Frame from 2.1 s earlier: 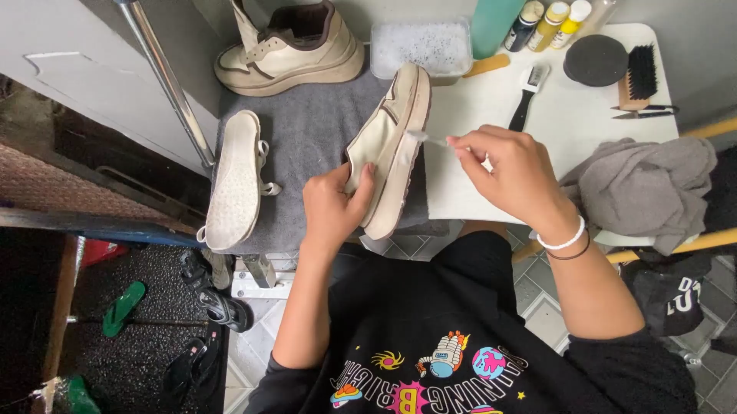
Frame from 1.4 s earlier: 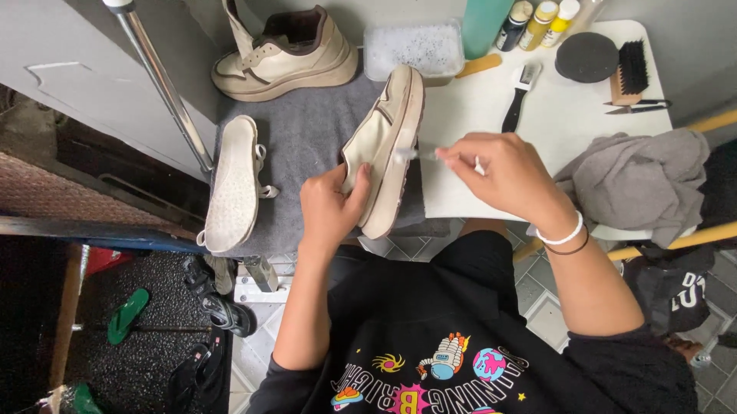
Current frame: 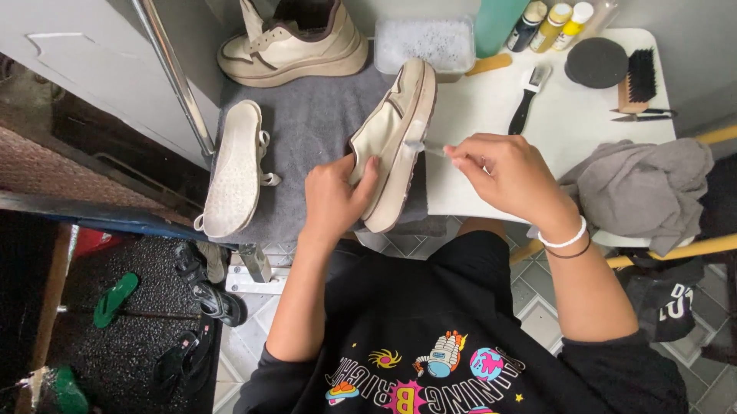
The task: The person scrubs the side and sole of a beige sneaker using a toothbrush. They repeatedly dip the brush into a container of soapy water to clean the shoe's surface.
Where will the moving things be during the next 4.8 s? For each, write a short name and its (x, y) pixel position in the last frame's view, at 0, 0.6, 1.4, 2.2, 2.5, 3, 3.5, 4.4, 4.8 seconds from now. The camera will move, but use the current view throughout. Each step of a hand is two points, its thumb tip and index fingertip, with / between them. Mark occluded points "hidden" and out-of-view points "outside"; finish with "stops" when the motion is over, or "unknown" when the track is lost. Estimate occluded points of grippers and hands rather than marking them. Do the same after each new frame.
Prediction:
clear toothbrush: (441, 149) (449, 144) (450, 131) (438, 176) (429, 210) (443, 144) (432, 181) (453, 173) (445, 151)
right hand: (459, 161)/(450, 165) (465, 152)/(458, 155) (467, 142)/(459, 149) (450, 187)/(445, 198) (445, 216)/(439, 225) (456, 154)/(448, 156) (442, 193)/(435, 197) (464, 186)/(457, 193) (455, 160)/(452, 165)

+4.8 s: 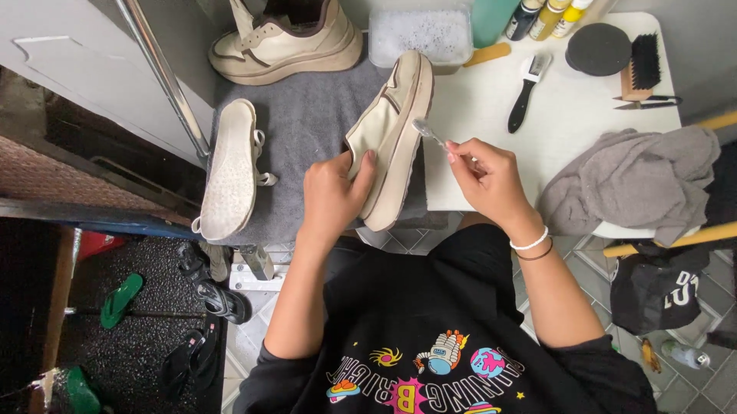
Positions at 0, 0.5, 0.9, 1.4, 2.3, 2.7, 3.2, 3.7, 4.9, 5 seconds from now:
beige sneaker with brown trim: (389, 139) (388, 137) (383, 138) (367, 137) (380, 136) stops
clear toothbrush: (442, 145) (424, 189) (426, 200) (412, 163) (414, 178) (411, 189) (408, 196) (407, 205) (406, 235) (404, 237)
left hand: (367, 155)/(351, 191) (364, 153)/(349, 190) (358, 153)/(347, 191) (340, 154)/(337, 189) (354, 152)/(344, 191) stops
right hand: (453, 154)/(450, 160) (434, 202)/(430, 205) (435, 211)/(426, 211) (416, 181)/(410, 173) (415, 196)/(409, 197) (413, 207)/(407, 208) (410, 214)/(404, 215) (409, 224)/(404, 226) (409, 259)/(405, 260) (407, 260)/(403, 262)

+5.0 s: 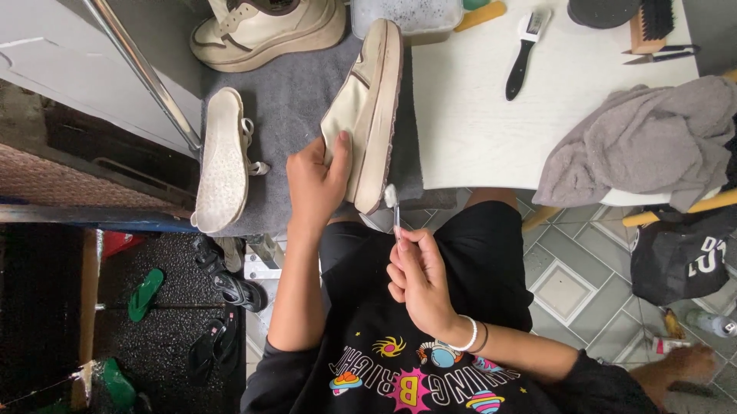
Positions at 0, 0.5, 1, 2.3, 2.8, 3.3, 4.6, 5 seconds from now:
beige sneaker with brown trim: (365, 115) (365, 118) (368, 117) (385, 114) (395, 117) (388, 119) stops
clear toothbrush: (397, 221) (432, 113) (412, 126) (429, 137) (419, 198) (449, 113) (436, 138) (427, 190)
left hand: (339, 135)/(334, 175) (336, 130)/(332, 177) (338, 129)/(335, 177) (364, 128)/(355, 174) (376, 132)/(363, 175) (370, 133)/(356, 178) (359, 133)/(349, 178) (360, 134)/(350, 179)
right hand: (401, 244)/(397, 246) (452, 123)/(443, 128) (430, 131)/(429, 137) (449, 144)/(448, 156) (439, 205)/(439, 217) (466, 123)/(459, 121) (447, 144)/(440, 146) (439, 197)/(431, 198)

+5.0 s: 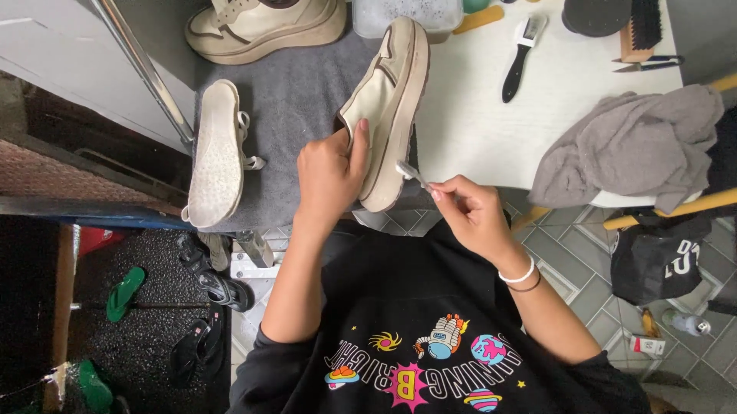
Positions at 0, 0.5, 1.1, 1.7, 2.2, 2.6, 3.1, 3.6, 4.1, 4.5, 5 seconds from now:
beige sneaker with brown trim: (385, 113) (370, 113) (355, 112) (355, 114) (354, 108) (338, 98) (352, 118) (350, 115) stops
clear toothbrush: (425, 185) (489, 85) (451, 43) (427, 55) (443, 38) (451, 5) outside (433, 63) (417, 90) (413, 87) (410, 98)
left hand: (361, 126)/(350, 172) (338, 124)/(334, 171) (317, 128)/(324, 169) (316, 133)/(325, 170) (321, 118)/(320, 153) (316, 101)/(281, 145) (334, 126)/(306, 164) (332, 128)/(310, 163) stops
right hand: (437, 192)/(429, 193) (506, 107)/(497, 94) (461, 70)/(456, 62) (439, 78)/(436, 66) (465, 59)/(456, 43) (473, 10)/(467, 16) outside/(472, 7) (456, 69)/(441, 63) (438, 95)/(426, 89) (435, 92)/(424, 92) (434, 99)/(421, 98)

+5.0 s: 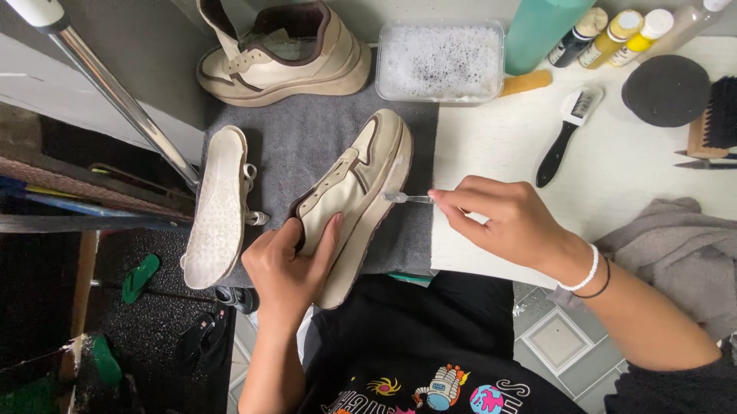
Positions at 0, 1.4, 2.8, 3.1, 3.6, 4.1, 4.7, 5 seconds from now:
clear toothbrush: (421, 199) (438, 173) (438, 172) (429, 187) (427, 187) (429, 184) (426, 189) (433, 176)
right hand: (449, 203)/(434, 202) (461, 185)/(452, 183) (462, 187)/(456, 186) (452, 197)/(446, 200) (452, 197)/(444, 199) (451, 193)/(446, 198) (449, 195)/(445, 200) (453, 186)/(451, 189)

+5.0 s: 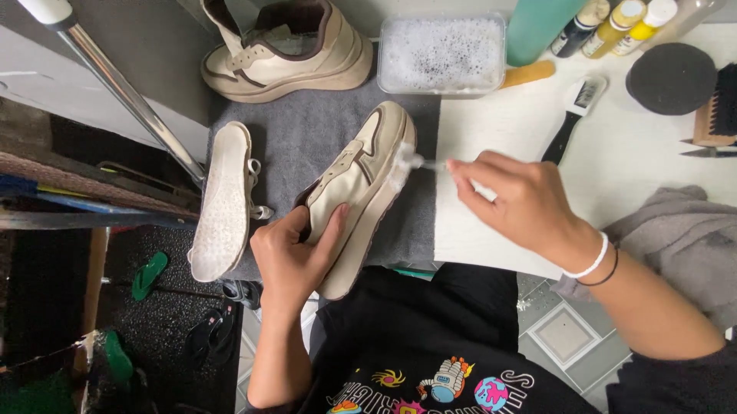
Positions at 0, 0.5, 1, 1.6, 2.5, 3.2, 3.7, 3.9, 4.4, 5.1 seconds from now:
clear toothbrush: (436, 166) (437, 166) (429, 177) (440, 153) (427, 183) (439, 163) (443, 157) (433, 172) (422, 188) (440, 161)
right hand: (457, 175)/(454, 179) (458, 176)/(456, 180) (452, 182)/(450, 187) (461, 162)/(458, 167) (452, 191)/(439, 189) (457, 173)/(454, 179) (465, 164)/(460, 167) (456, 180)/(447, 179) (450, 195)/(438, 195) (460, 170)/(459, 176)

